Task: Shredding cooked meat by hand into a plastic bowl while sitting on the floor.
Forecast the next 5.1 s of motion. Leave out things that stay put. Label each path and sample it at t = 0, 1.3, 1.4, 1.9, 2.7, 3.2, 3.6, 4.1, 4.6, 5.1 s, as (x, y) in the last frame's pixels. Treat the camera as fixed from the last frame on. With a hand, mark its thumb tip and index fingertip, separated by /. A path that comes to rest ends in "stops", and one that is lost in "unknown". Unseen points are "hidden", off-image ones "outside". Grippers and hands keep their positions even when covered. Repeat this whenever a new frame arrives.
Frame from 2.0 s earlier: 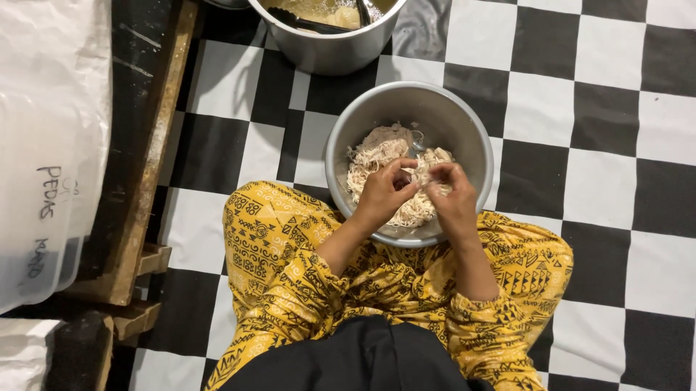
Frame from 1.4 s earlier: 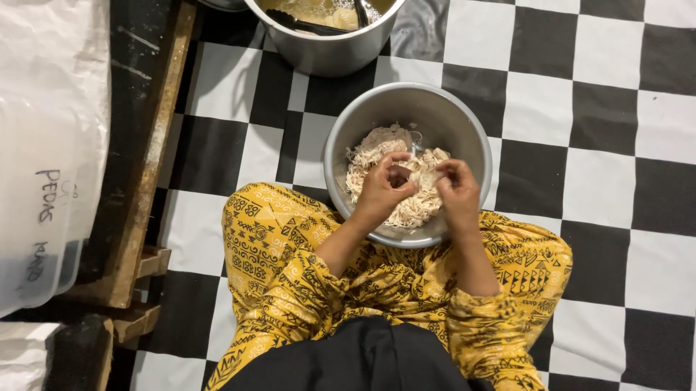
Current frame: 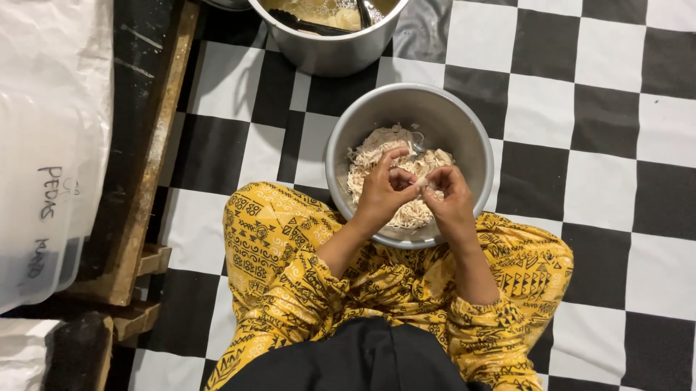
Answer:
pile of shredded chicken: (409, 209) (409, 209) (409, 209) (409, 209) (409, 209) (409, 209) (410, 193) (413, 190) (400, 177) (412, 193)
thick pale chicken chunk: (436, 160) (436, 160) (436, 160) (436, 160) (436, 160) (436, 160) (448, 162) (441, 160) (442, 125) (366, 145)
left hand: (419, 189)/(406, 149) (415, 184)/(398, 142) (415, 186)/(399, 145) (410, 184)/(400, 140) (421, 199)/(428, 166) (400, 170)/(400, 173) (388, 152)/(389, 160) (403, 151)/(403, 151) (431, 199)/(420, 193) (394, 169)/(394, 166)
right hand: (423, 192)/(427, 179) (425, 193)/(430, 183) (417, 193)/(425, 182) (416, 193)/(422, 182) (432, 184)/(435, 168) (437, 207)/(422, 197) (454, 162)/(459, 150) (438, 172)/(443, 159) (466, 147)/(459, 144) (436, 145)/(436, 126)

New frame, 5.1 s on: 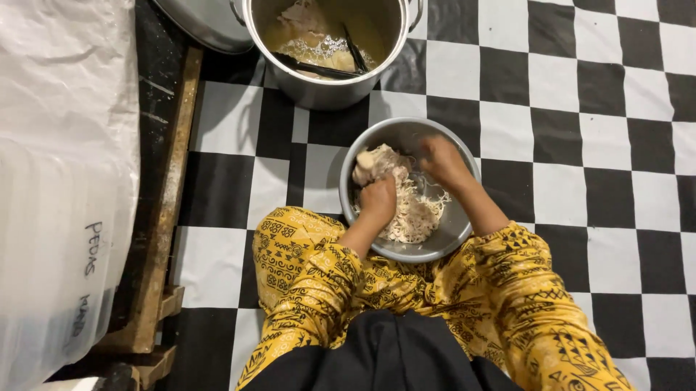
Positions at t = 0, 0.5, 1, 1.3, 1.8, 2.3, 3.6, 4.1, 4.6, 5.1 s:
pile of shredded chicken: (411, 211) (402, 211) (401, 210) (406, 210) (407, 212) (398, 206) (394, 222) (384, 216) (382, 213) (412, 220)
left hand: (387, 187)/(386, 184) (379, 187)/(379, 194) (400, 226)/(397, 227) (400, 213)/(392, 215) (394, 206)/(386, 205) (377, 211)/(379, 206) (400, 220)/(396, 215) (402, 249)/(410, 239) (395, 242)/(392, 247) (379, 212)/(376, 214)
right hand: (423, 163)/(422, 145) (418, 212)/(423, 188) (441, 195)/(445, 183) (433, 210)/(434, 194) (428, 198)/(427, 186) (397, 236)/(401, 226) (402, 221)/(404, 212) (424, 213)/(417, 209) (410, 219)/(407, 211) (456, 206)/(455, 197)

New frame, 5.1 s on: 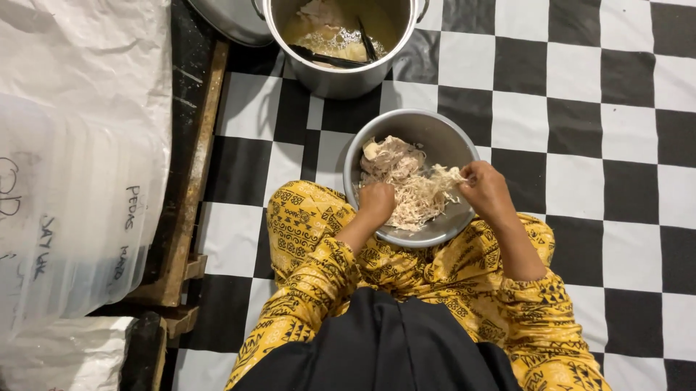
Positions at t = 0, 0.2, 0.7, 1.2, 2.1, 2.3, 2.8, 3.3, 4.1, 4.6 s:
pile of shredded chicken: (416, 198) (422, 195) (418, 205) (410, 199) (411, 192) (398, 176) (411, 189) (412, 188) (404, 208) (404, 208)
thick pale chicken chunk: (375, 152) (375, 152) (375, 152) (375, 152) (375, 152) (375, 152) (380, 175) (384, 176) (377, 182) (416, 175)
left hand: (388, 196)/(386, 198) (409, 192)/(404, 193) (425, 191)/(425, 190) (393, 209)/(391, 209) (396, 197)/(395, 201) (398, 207)/(396, 213) (405, 217)/(401, 218) (401, 217)/(398, 216) (404, 222)/(400, 221) (392, 193)/(385, 177)
right hand: (460, 187)/(460, 178) (465, 175)/(463, 165) (435, 194)/(433, 181) (433, 193)/(427, 208) (431, 186)/(431, 181) (410, 161)/(404, 144) (395, 189)/(395, 175) (421, 151)/(432, 153) (376, 196)/(386, 179) (411, 196)/(420, 163)

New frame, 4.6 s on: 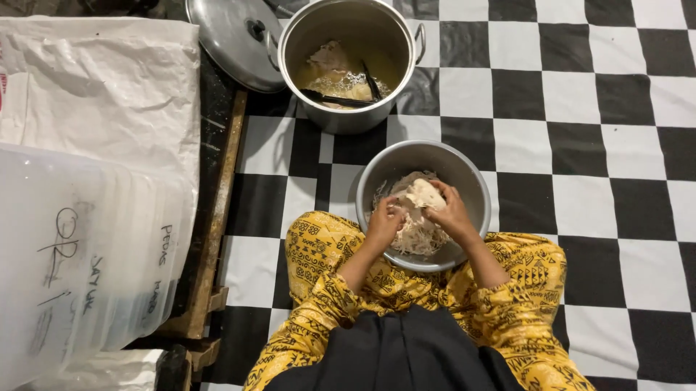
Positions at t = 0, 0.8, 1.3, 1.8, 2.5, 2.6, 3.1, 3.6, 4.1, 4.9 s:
thick pale chicken chunk: (425, 195) (429, 171) (434, 178) stops
small torn piece of chicken: hidden (386, 188) (380, 180) (407, 202) (410, 205) (407, 206) (416, 199) (401, 197) (420, 205) (420, 205)
left hand: (404, 213)/(396, 200) (385, 175)/(378, 166) (382, 186)/(383, 170) (411, 212)/(411, 189) (404, 208)/(409, 194) (400, 210)/(409, 195) (420, 206)/(419, 192) (400, 202)/(399, 184) (421, 211)/(421, 197) (419, 215)/(420, 201)
right hand: (422, 216)/(429, 184) (430, 189)/(437, 161) (389, 208)/(390, 206) (415, 215)/(417, 198) (437, 210)/(431, 203) (418, 215)/(422, 206) (415, 211)/(422, 195) (436, 207)/(434, 197) (420, 214)/(423, 207) (423, 216)/(422, 207)

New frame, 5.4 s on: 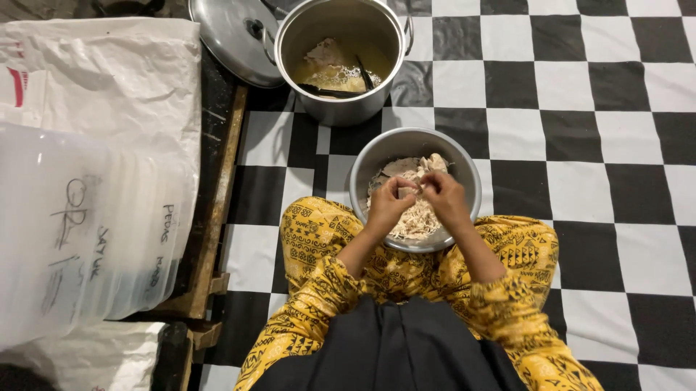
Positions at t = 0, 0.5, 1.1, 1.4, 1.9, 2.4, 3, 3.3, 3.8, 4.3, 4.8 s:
grey plastic bowl: (415, 190) (415, 190) (415, 190) (415, 190) (415, 190) (415, 190) (415, 190) (415, 198) (407, 206) stops
small torn piece of chicken: (416, 188) (405, 180) (416, 192) (428, 187) (444, 171) hidden hidden hidden (399, 208) (406, 202) (407, 197)
left hand: (413, 200)/(415, 187) (404, 188)/(405, 176) (416, 198)/(411, 192) (423, 189)/(425, 178) (442, 177)/(443, 166) (407, 214)/(406, 210) (393, 203)/(386, 208) (409, 251)/(417, 252) (399, 217)/(405, 203) (408, 205)/(405, 197) (409, 205)/(408, 192)
right hand: (426, 189)/(422, 183) (412, 184)/(409, 179) (415, 198)/(416, 186) (430, 187)/(436, 182) (446, 176)/(448, 171) (446, 197)/(444, 192) (458, 242)/(454, 245) (472, 219)/(473, 220) (421, 208)/(416, 194) (412, 210)/(409, 200) (413, 203)/(411, 196)

